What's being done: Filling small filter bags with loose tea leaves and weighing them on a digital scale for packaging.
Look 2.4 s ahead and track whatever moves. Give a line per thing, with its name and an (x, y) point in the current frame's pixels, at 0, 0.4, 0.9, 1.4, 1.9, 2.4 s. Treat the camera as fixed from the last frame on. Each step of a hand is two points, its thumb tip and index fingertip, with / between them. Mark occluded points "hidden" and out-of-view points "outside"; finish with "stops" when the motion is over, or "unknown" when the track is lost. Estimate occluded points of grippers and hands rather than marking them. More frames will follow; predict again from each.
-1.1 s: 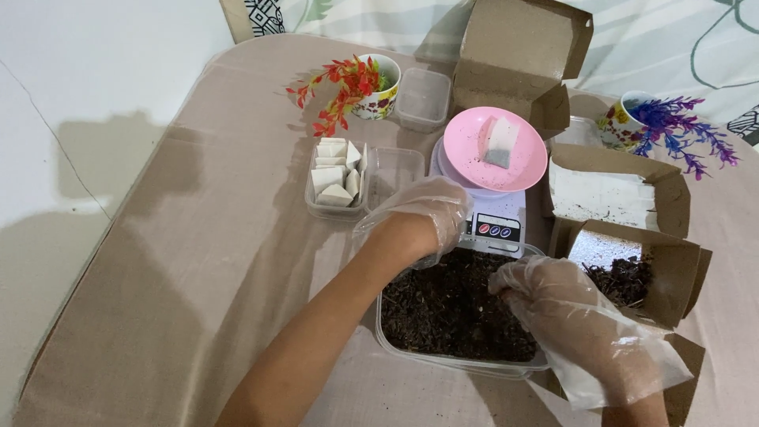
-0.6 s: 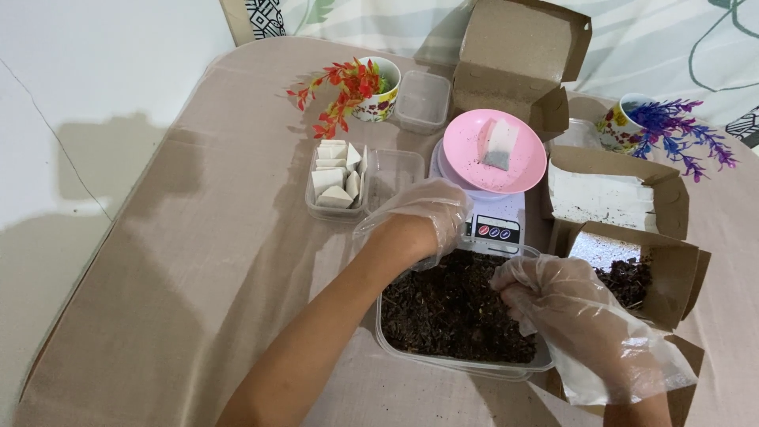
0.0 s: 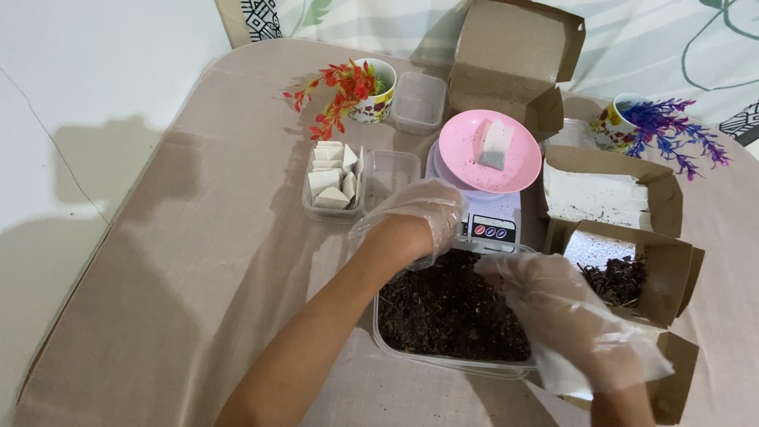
pinch of dark tea leaves and stems: hidden hidden (495, 275) (532, 267) hidden hidden
right hand: (503, 287)/(473, 272) (496, 294)/(467, 298) (508, 286)/(497, 295) (540, 269)/(528, 279) (564, 277)/(545, 259) (526, 292)/(493, 265)

